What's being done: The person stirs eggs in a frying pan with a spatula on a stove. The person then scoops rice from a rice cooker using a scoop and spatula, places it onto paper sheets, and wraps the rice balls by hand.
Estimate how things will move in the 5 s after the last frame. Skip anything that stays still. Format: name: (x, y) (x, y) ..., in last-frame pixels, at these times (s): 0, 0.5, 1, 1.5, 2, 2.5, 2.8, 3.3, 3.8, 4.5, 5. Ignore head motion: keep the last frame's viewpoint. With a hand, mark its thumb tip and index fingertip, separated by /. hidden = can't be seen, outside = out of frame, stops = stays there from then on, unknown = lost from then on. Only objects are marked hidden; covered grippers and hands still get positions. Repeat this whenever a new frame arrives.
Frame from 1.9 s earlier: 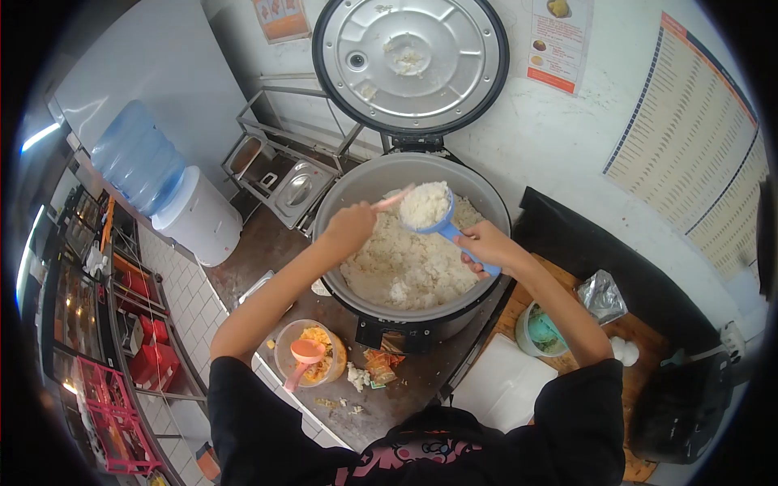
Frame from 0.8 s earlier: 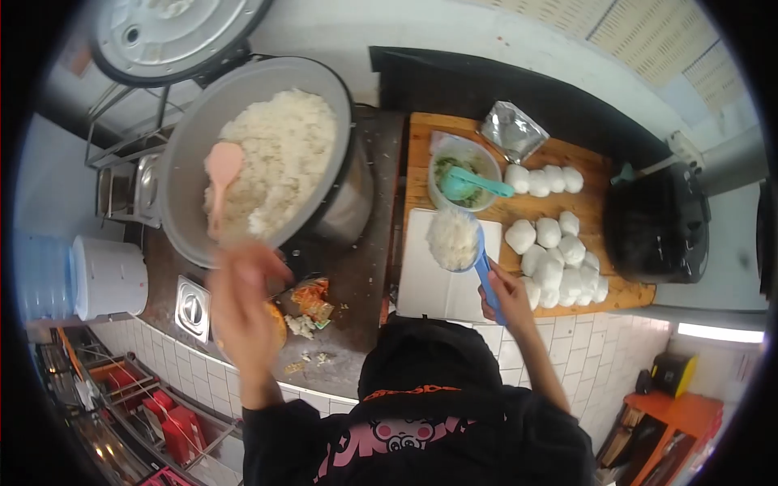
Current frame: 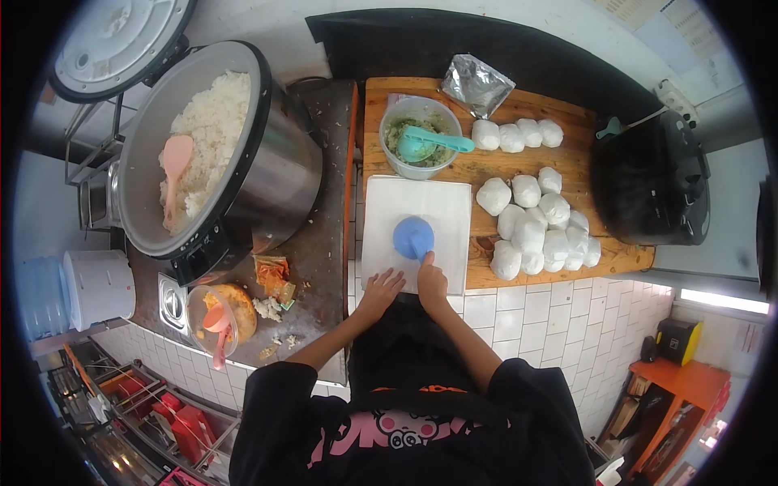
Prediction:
blue rice scoop: (416, 239) (422, 235) (503, 170) stops
white wrapping paper sheet: (416, 228) (416, 228) (416, 228) (416, 235) (417, 237) (417, 237) (416, 237) (419, 244) (420, 245) (419, 239) (417, 255)
left hand: (395, 294)/(402, 281) (392, 283)/(395, 273) (389, 274)/(391, 270) (376, 293)/(380, 283) (384, 275)/(379, 272) (385, 277)/(384, 268) (374, 283)/(393, 271) (377, 249)/(376, 260) (370, 251)/(372, 260) (412, 207)/(411, 196) (418, 262)/(424, 256)
right hand: (426, 268)/(433, 257) (427, 269)/(440, 259) (438, 278)/(442, 260) (441, 293)/(442, 281) (442, 290)/(443, 276) (438, 287)/(437, 271) (457, 288)/(446, 276) (459, 239)/(462, 240) (464, 266)/(464, 259) unknown

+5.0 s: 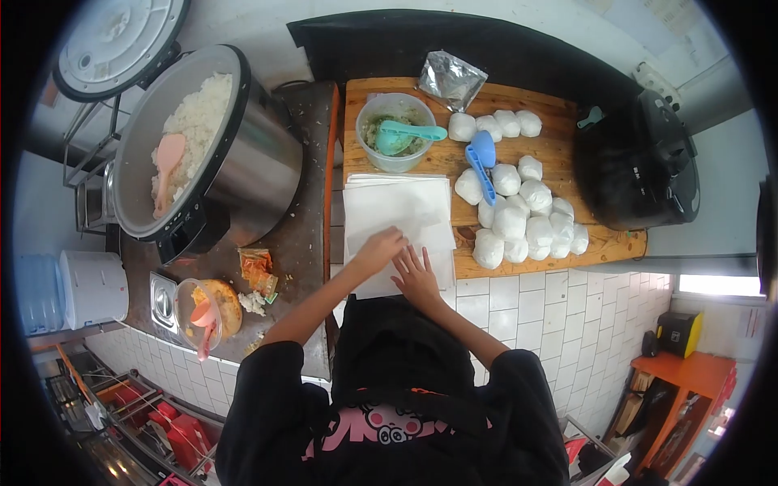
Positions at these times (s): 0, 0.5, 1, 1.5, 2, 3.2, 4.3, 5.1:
white wrapping paper sheet: (396, 245) (395, 244) (395, 242) (397, 237) (399, 241) (418, 238) (502, 237) (606, 237)
left hand: (396, 250)/(402, 244) (392, 275)/(403, 248) (390, 275)/(395, 251) (378, 237)/(377, 221) (373, 260)/(377, 240) (410, 247)/(402, 225) (484, 232)/(488, 242) (435, 266)/(430, 250)
right hand: (394, 279)/(393, 253) (426, 222)/(438, 227) (419, 245)/(420, 241) (422, 242)/(419, 228) (431, 259)/(423, 242) (424, 214)/(419, 204) (500, 235)/(499, 240) (577, 207)/(580, 204)

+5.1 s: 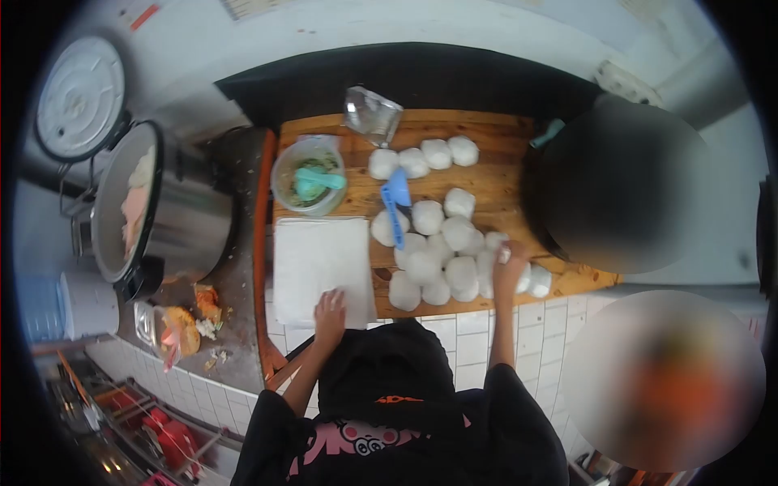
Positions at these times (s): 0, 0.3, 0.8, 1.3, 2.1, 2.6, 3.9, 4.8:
blue rice scoop: (395, 198) (405, 195) (269, 94) (127, 168) (134, 229) (130, 231) (121, 186) (131, 198)
pink rice spatula: (134, 211) (134, 211) (134, 206) (87, 230) (118, 273) (111, 258) (87, 188) (123, 189)
portion of rice: hidden hidden hidden hidden hidden (125, 248) (108, 179) (115, 196)
left hand: (345, 308)/(340, 292) (216, 278)/(213, 271) (134, 236)/(132, 231) (84, 263)/(79, 264) (122, 280)/(112, 277) (113, 285)/(111, 286) (79, 220)/(84, 229) (111, 223)/(113, 217)
right hand: (501, 248)/(505, 244) (403, 224)/(407, 208) (258, 146)/(271, 144) (124, 160)/(120, 154) (123, 228)/(129, 222) (112, 236)/(123, 233) (107, 201)/(114, 203) (118, 216)/(124, 214)

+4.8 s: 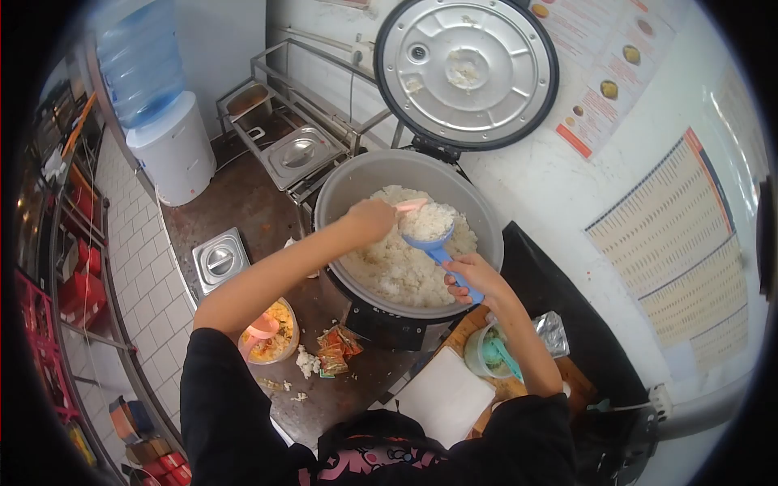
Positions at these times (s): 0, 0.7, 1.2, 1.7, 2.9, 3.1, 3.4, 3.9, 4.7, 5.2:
blue rice scoop: (435, 244) (484, 403) (450, 408) (528, 399) (530, 407) stops
pink rice spatula: (410, 205) (369, 235) stops
white wrapping paper sheet: (442, 396) (442, 396) (442, 396) (442, 396) (451, 411) (453, 413) (453, 412) (451, 420) stops
portion of rice: (428, 221) (480, 393) (465, 400) (452, 405) (450, 413) (453, 415) hidden hidden hidden hidden
left hand: (385, 222)/(386, 216) (452, 443)/(453, 443) (411, 435)/(421, 431) (415, 424)/(422, 422) (418, 402)/(406, 409) (412, 402)/(405, 407) (455, 389)/(455, 384) (449, 421)/(453, 417) (432, 438)/(448, 427) (434, 411)/(444, 400)
right hand: (444, 264)/(447, 269) (483, 424)/(490, 414) (448, 435)/(465, 421) (509, 422)/(526, 414) (477, 424)/(477, 426) (470, 439)/(475, 435) (427, 440)/(441, 426) (428, 441)/(443, 426) (464, 429)/(466, 424) (458, 419)/(463, 411)

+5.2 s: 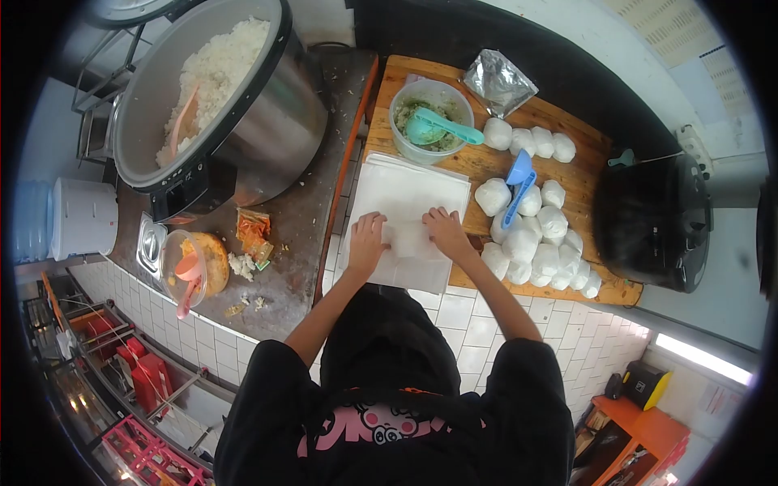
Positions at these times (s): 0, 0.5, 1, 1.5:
white wrapping paper sheet: (406, 239) (411, 246) (410, 233) (432, 240)
left hand: (387, 237)/(385, 219) (388, 264)/(390, 255) (392, 241)/(386, 223) (421, 247)/(418, 229)
right hand: (433, 233)/(431, 220) (437, 264)/(435, 249) (431, 236)/(427, 220) (441, 221)/(437, 209)

